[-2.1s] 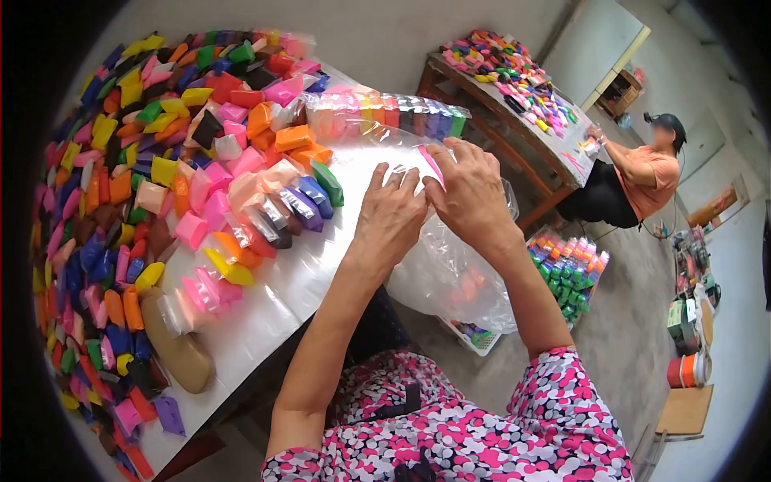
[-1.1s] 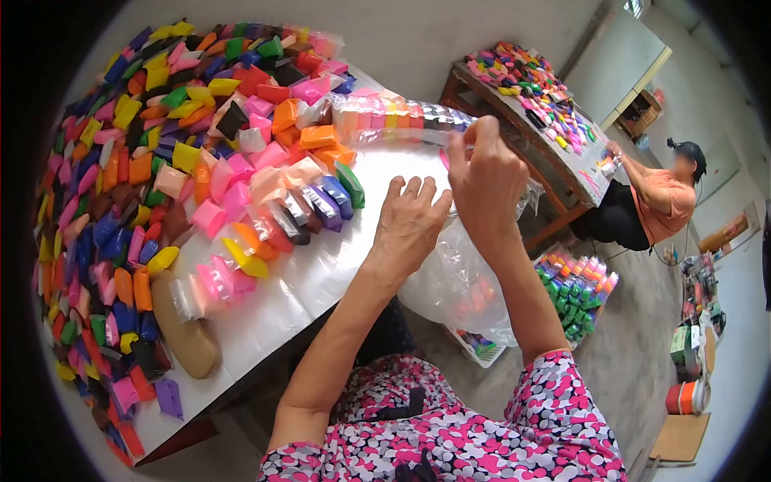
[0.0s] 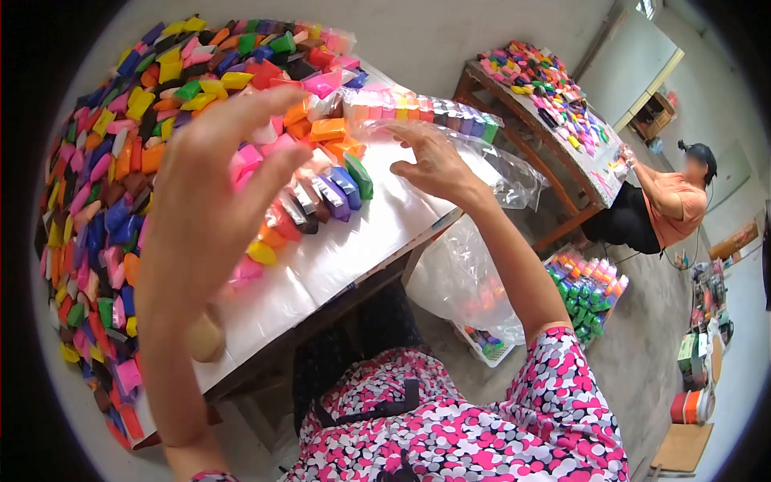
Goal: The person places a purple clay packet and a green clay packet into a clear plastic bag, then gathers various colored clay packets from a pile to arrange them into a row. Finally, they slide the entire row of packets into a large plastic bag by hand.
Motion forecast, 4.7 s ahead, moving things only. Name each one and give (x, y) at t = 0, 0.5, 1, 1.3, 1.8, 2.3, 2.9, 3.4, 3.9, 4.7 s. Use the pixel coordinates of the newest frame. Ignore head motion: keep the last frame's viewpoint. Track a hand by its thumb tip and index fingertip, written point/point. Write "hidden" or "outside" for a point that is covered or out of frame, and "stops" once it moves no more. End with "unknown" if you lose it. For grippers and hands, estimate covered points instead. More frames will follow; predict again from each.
clear plastic bag: (464, 154) (467, 157) (466, 158) (458, 158) (446, 156) (444, 160) (440, 154) (441, 158) (442, 157) (448, 156)
left hand: (292, 156)/(298, 101) (354, 130)/(368, 126) (309, 157)/(326, 145) (282, 121)/(296, 116) (244, 121)/(276, 94) (230, 201)/(282, 178) (264, 181)/(280, 159) (271, 163)/(292, 143) (260, 219)/(298, 196) (262, 184)/(291, 170)
right hand: (397, 166)/(386, 127) (417, 157)/(414, 113) (406, 161)/(418, 147) (407, 170)/(423, 167) (414, 172)/(415, 139) (408, 174)/(416, 156) (414, 181)/(411, 148) (409, 178)/(416, 160) (413, 182)/(413, 156) (413, 180)/(410, 148)

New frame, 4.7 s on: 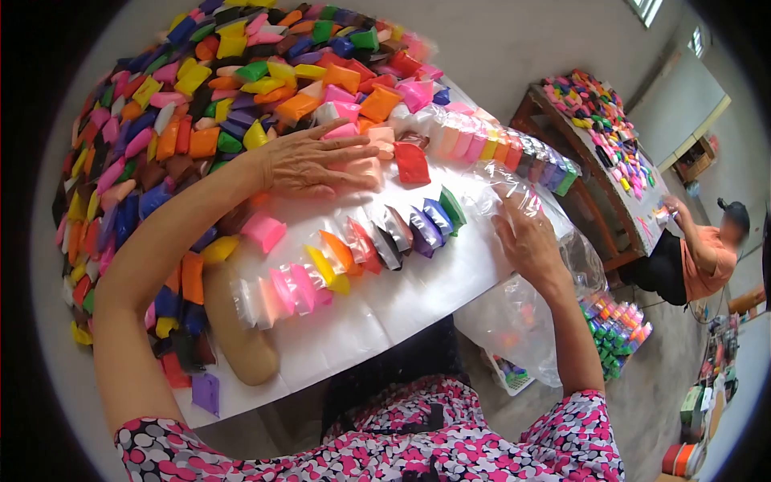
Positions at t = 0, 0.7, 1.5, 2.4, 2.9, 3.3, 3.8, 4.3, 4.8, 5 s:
clear plastic bag: (536, 205) (536, 206) (553, 192) (538, 172) (488, 106) (400, 115) (340, 174) (329, 187) (325, 197) (323, 200)
left hand: (335, 197)/(370, 187) (275, 232)/(309, 191) (377, 387)/(373, 344) (432, 259)/(435, 196) (315, 160)/(334, 133) (310, 209)/(331, 190) (285, 182)/(318, 162) (237, 161)/(257, 106) (228, 247)/(228, 186) (221, 239)/(218, 185)
right hand: (497, 222)/(499, 188) (501, 219)/(505, 207) (507, 206)/(502, 175) (498, 194)/(499, 189) (425, 137)/(419, 125) (358, 174)/(351, 165) (303, 235)/(303, 234) (278, 243)/(283, 233) (271, 238)/(276, 249) (307, 232)/(296, 216)

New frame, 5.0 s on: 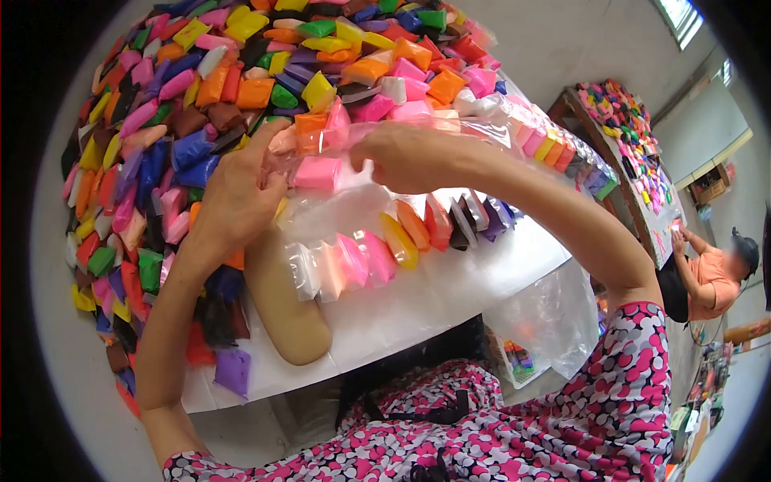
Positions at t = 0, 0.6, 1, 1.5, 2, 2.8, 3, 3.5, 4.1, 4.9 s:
clear plastic bag: (392, 154) (383, 161) (400, 158) (394, 159) (378, 161) (377, 179) (378, 169) (382, 178) (392, 175) (398, 166)
white clay packet: (302, 271) (302, 271) (302, 271) (302, 271) (302, 271) (302, 271) (302, 271) (302, 271) (301, 254) (303, 262)
left hand: (278, 179)/(283, 125) (271, 224)/(301, 199) (272, 221)/(309, 189) (276, 211)/(324, 187) (266, 221)/(285, 209) (276, 230)/(288, 225) (273, 230)/(286, 222) (284, 208)/(287, 199) (284, 205)/(289, 198) (286, 211)/(295, 199)
right hand: (371, 183)/(358, 168) (358, 211)/(352, 172) (425, 161)/(392, 158) (392, 180)/(345, 160) (383, 200)/(347, 160) (358, 200)/(336, 198) (355, 201)/(322, 204) (337, 331)/(302, 299) (325, 267)/(309, 231) (320, 274)/(298, 239)

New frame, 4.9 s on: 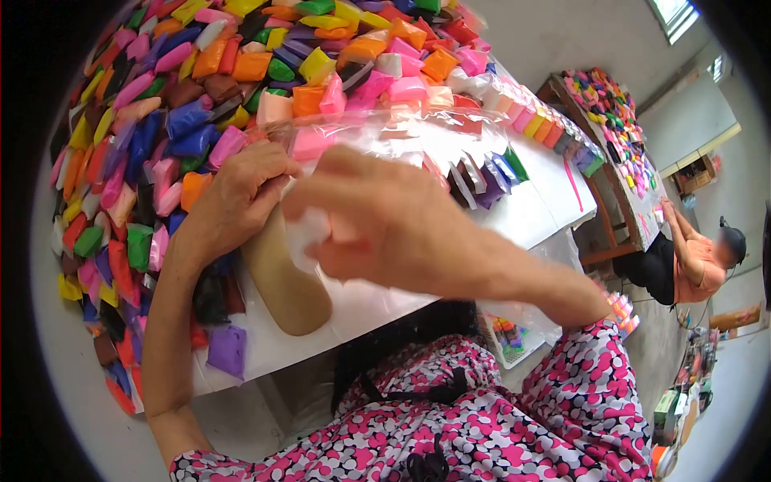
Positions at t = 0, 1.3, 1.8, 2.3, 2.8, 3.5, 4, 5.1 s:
white clay packet: (306, 235) (302, 155) (298, 157) (294, 165) (301, 169) (298, 171) hidden (307, 171)
peach clay packet: (343, 235) (329, 156) (324, 157) (317, 160) (334, 173) (322, 171) hidden (318, 168)
light pink clay packet: hidden hidden hidden hidden (362, 158) hidden hidden (343, 157)
hot pink clay packet: hidden (355, 170) (353, 167) hidden hidden hidden hidden (384, 158)
left hand: (281, 185)/(290, 173) (284, 194)/(294, 184) (274, 198)/(285, 188) (279, 203)/(286, 190) (280, 203)/(286, 190) (279, 206)/(286, 193) (312, 174)/(321, 144) (322, 186)/(322, 131)
right hand: (323, 247)/(301, 211) (316, 162)/(297, 144) (310, 165)/(291, 148) (309, 186)/(272, 146) (373, 172)/(324, 132) (351, 171)/(315, 144) (341, 175)/(323, 150) (371, 178)/(356, 145)

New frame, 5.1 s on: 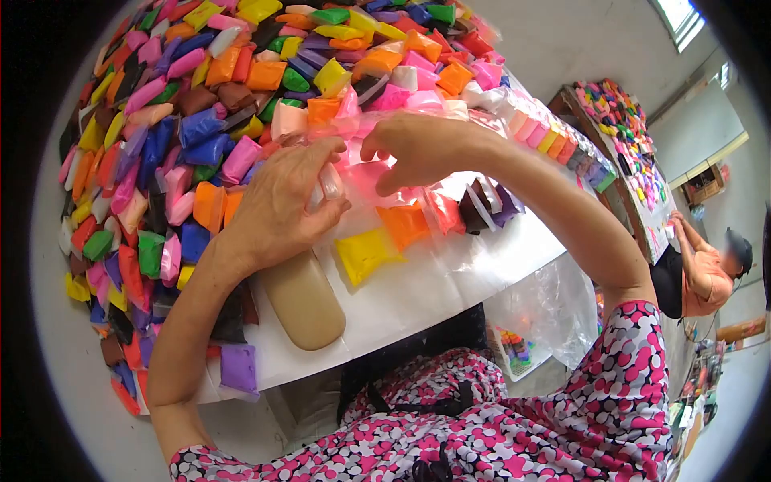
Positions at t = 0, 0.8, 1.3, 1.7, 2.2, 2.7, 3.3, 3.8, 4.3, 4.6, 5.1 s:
clear plastic bag: (410, 147) (409, 150) (411, 151) (408, 143) (399, 138) (396, 139) (402, 147) (406, 153) (404, 155) (403, 163) (403, 154)
light pink clay packet: (359, 171) (347, 167) (345, 178) (353, 191) (353, 190) (351, 194) (344, 181) (345, 179) (351, 184) (348, 182) (346, 175)
hot pink clay packet: (392, 183) (392, 183) (392, 183) (392, 183) (408, 171) (405, 179) (368, 174) (367, 191) (377, 196) stops
yellow clay packet: (369, 255) (369, 255) (369, 255) (369, 255) (369, 255) (369, 255) (369, 255) (369, 255) (369, 255) (352, 258) (350, 259)
left hand: (338, 202)/(338, 145) (341, 198)/(339, 127) (349, 195)/(353, 139) (344, 195)/(351, 172) (343, 198)/(353, 176) (345, 197)/(352, 175) (344, 193)/(349, 132) (359, 190)/(354, 119) (363, 189)/(366, 160) stops
right hand: (387, 194)/(372, 159) (362, 173)/(387, 174) (365, 189)/(367, 182) (415, 143)/(419, 142) (405, 194)/(411, 160) (400, 189)/(405, 156) (366, 165)/(379, 151) (354, 163)/(364, 165) (402, 177)/(404, 167) (392, 270)/(368, 245) (376, 267)/(340, 227)

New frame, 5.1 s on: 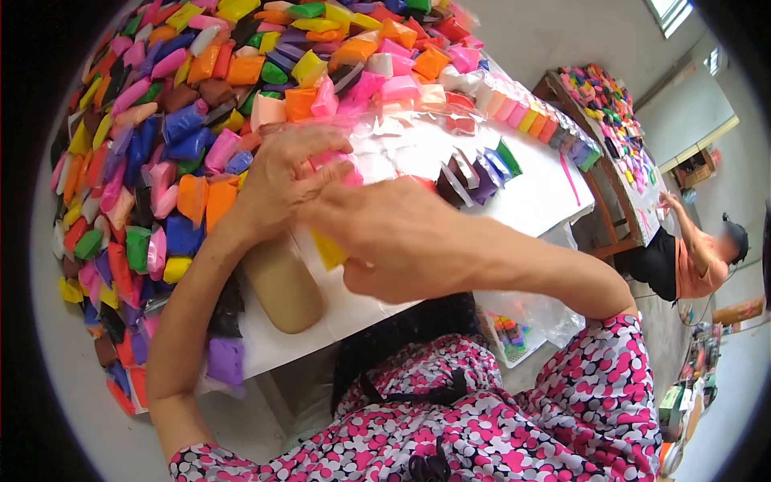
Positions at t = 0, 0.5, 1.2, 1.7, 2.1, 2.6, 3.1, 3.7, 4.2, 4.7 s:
yellow clay packet: (328, 245) (371, 168) (362, 160) (364, 167) (363, 168) (358, 156) (358, 159) (361, 163) stops
orange clay packet: (378, 215) (378, 215) (378, 215) (378, 215) (362, 228) (349, 227) (333, 236) (337, 230) (378, 125) (391, 136)
red clay packet: (419, 183) (419, 183) (419, 183) (419, 183) (424, 195) (376, 230) hidden hidden (398, 132) (397, 137)
left hand: (339, 170)/(342, 151) (342, 165)/(337, 101) (358, 164)/(366, 104) (363, 161)/(376, 103) (359, 164)/(372, 115) (360, 171)/(372, 110) (349, 172)/(371, 113) (352, 170)/(376, 112) (354, 170)/(372, 100) (354, 170)/(375, 78)
right hand: (354, 252)/(317, 213) (390, 172)/(371, 142) (372, 163)/(362, 133) (410, 138)/(397, 115) (419, 239)/(401, 216) (388, 235)/(371, 192) (363, 232)/(348, 205) (360, 238)/(348, 214) (395, 147)/(380, 102) (400, 152)/(391, 124)

